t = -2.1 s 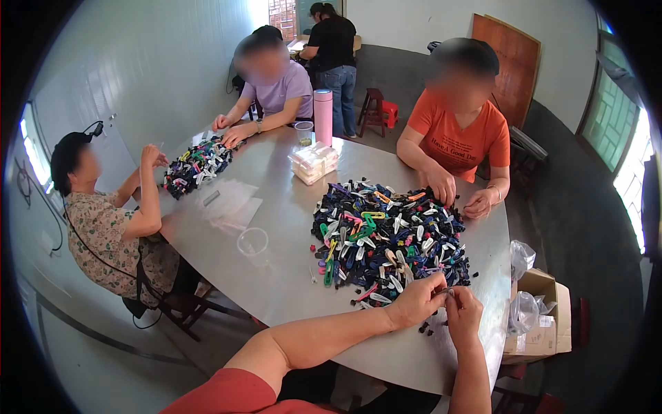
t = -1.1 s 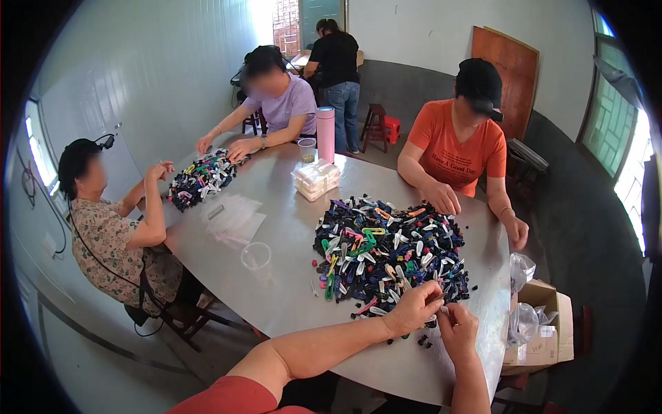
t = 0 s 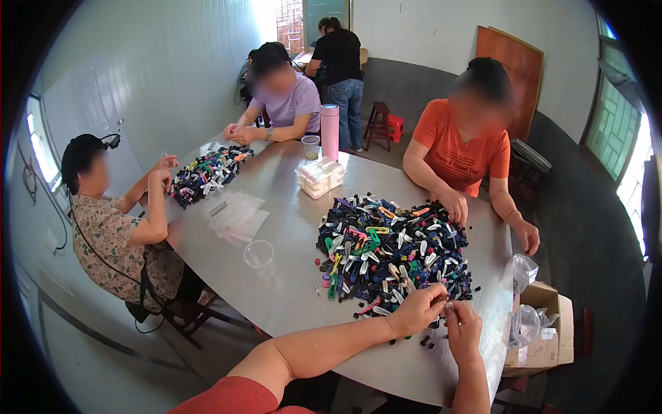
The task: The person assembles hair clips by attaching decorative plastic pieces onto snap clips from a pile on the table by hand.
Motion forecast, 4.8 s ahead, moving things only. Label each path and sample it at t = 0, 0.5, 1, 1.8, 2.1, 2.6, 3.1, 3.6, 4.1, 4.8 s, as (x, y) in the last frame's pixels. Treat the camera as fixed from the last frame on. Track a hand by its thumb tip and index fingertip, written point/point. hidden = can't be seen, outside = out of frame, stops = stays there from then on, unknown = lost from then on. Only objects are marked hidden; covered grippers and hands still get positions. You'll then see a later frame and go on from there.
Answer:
small grey snap clip: (449, 306) (478, 297) (531, 301) hidden hidden hidden hidden hidden hidden hidden
small grey snap clip: hidden hidden hidden (457, 318) (445, 308) (536, 311) hidden hidden hidden hidden
small grey snap clip: hidden hidden hidden hidden hidden hidden (447, 306) (456, 301) (536, 308) (534, 312)
left hand: (445, 303)/(444, 301) (445, 299)/(442, 302) (441, 290)/(438, 295) (433, 318)/(437, 309) (436, 301)/(436, 296) (435, 306)/(444, 296) (435, 298)/(441, 290) (436, 320)/(441, 317) (441, 317)/(440, 316) (439, 299)/(439, 297)
right hand: (448, 311)/(449, 307) (476, 304)/(476, 303) (531, 301)/(531, 299) (460, 320)/(463, 317) (447, 312)/(449, 308) (536, 314)/(537, 312) (447, 309)/(450, 303) (457, 307)/(459, 302) (534, 314)/(535, 314) (531, 312)/(538, 313)

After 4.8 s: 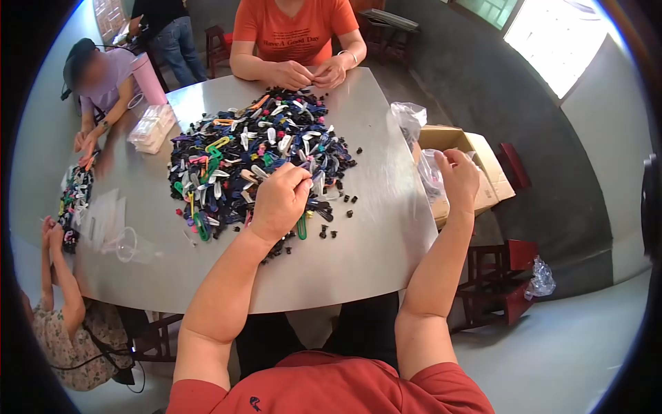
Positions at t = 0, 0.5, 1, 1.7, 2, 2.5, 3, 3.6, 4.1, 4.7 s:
small grey snap clip: (441, 154) (429, 165) hidden hidden hidden hidden hidden hidden hidden hidden
small grey snap clip: hidden hidden hidden (364, 176) (445, 159) hidden hidden hidden hidden hidden
left hand: (308, 181)/(307, 180) (310, 184)/(310, 182) (317, 197)/(312, 194) (321, 200)/(319, 188) (318, 203)/(317, 191) (301, 189)/(300, 189) (306, 190)/(309, 188) (311, 190)/(318, 186) (315, 187)/(320, 174) (321, 203)/(315, 207)
right hand: (437, 155)/(447, 155) (430, 169)/(431, 165) (353, 189)/(351, 183) (374, 177)/(376, 175) (445, 158)/(445, 159) (327, 193)/(324, 180) (337, 186)/(335, 180) (449, 149)/(449, 147) (327, 191)/(324, 182) (391, 153)/(391, 152)

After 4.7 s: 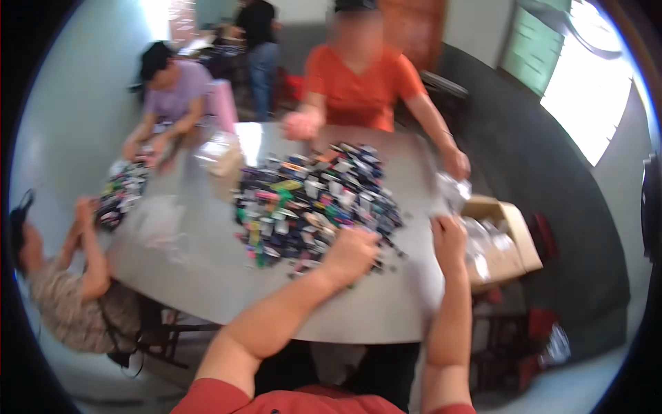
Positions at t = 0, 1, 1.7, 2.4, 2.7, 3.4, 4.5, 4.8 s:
dark blue snap clip: hidden hidden (373, 236) (375, 231) (375, 233) (391, 219) (389, 222) (380, 228)
left hand: (373, 255)/(367, 257) (367, 245)/(368, 244) (369, 242)/(373, 233) (370, 239)/(371, 225) (371, 241)/(371, 228) (373, 245)/(372, 232) (362, 235)/(366, 225) (363, 238)/(367, 228)
right hand: (436, 221)/(436, 220) (377, 244)/(375, 239) (376, 246)/(373, 235) (376, 242)/(375, 221) (376, 243)/(374, 224) (394, 229)/(391, 212) (390, 233)/(387, 217) (382, 237)/(379, 221)

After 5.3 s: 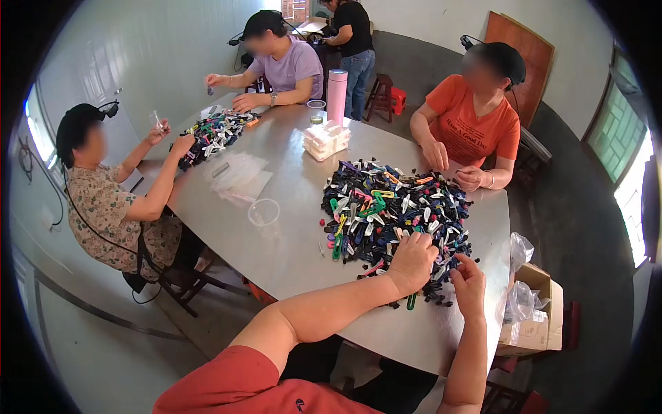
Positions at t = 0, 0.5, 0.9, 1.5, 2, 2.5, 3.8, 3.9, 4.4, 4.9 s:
dark blue snap clip: (454, 263) (475, 260) (472, 261) (482, 261) (464, 251) hidden hidden hidden hidden hidden
left hand: (429, 259)/(433, 257) (442, 298)/(446, 281) (442, 264)/(440, 263) (389, 303)/(412, 266) (447, 287)/(459, 260) (469, 295)/(479, 272) (447, 286)/(450, 252) (445, 289)/(451, 259) (416, 297)/(435, 272) (379, 287)/(369, 237)
right hand: (453, 272)/(455, 256) (473, 268)/(476, 254) (471, 266)/(476, 254) (479, 265)/(484, 255) (461, 258)/(466, 247) (533, 289)/(535, 285) (468, 269)/(470, 262) stops

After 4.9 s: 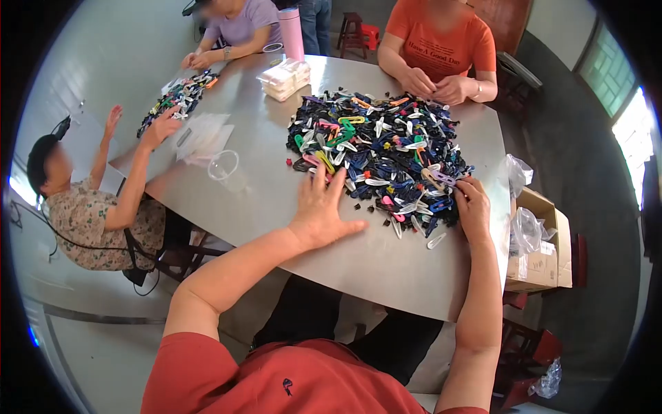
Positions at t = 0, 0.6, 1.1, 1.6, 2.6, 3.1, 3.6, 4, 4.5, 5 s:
pile of mixed hair clips: (378, 153) (378, 147) (375, 143) (386, 154) (390, 153) (394, 152) (379, 146) (387, 148) stops
left hand: (361, 225)/(340, 169) (440, 230)/(445, 184) (437, 160)/(429, 141) (399, 207)/(396, 173) (395, 242)/(404, 192) (434, 249)/(455, 212) (442, 192)/(440, 190) (435, 188)/(430, 188) (483, 157)/(487, 142) (444, 240)/(457, 230)
right hand: (459, 190)/(458, 183) (458, 190)/(457, 182) (455, 191)/(450, 175) (483, 192)/(482, 185) (456, 214)/(458, 211) (462, 210)/(464, 208) (453, 204)/(455, 202) (449, 196)/(449, 188) (444, 206)/(442, 199) (482, 187)/(480, 179)

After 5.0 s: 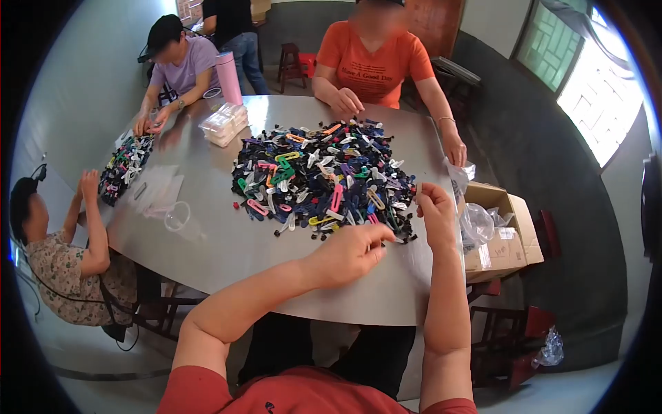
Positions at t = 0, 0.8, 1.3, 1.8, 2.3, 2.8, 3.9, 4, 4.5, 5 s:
green hair clip: hidden hidden (362, 213) (364, 209) (367, 218) (394, 199) (375, 208) (373, 211) (310, 239) hidden
green hair clip: hidden hidden (362, 173) (362, 173) (362, 173) (362, 173) (352, 192) (358, 202) (304, 216) (277, 211)
left hand: (381, 251)/(393, 239) (370, 238)/(384, 227) (351, 214)/(352, 211) (354, 218)/(354, 211) (358, 212)/(360, 210) (349, 208)/(347, 195) (352, 182)/(356, 184) (358, 195)/(360, 193) (308, 223)/(303, 211) (282, 217)/(276, 204)
right hand: (417, 194)/(414, 186) (456, 198)/(455, 195) (398, 219)/(402, 208) (380, 218)/(375, 201) (378, 220)/(376, 215) (403, 204)/(400, 202) (387, 215)/(379, 209) (382, 216)/(375, 210) (372, 225)/(366, 217) (386, 212)/(384, 208)

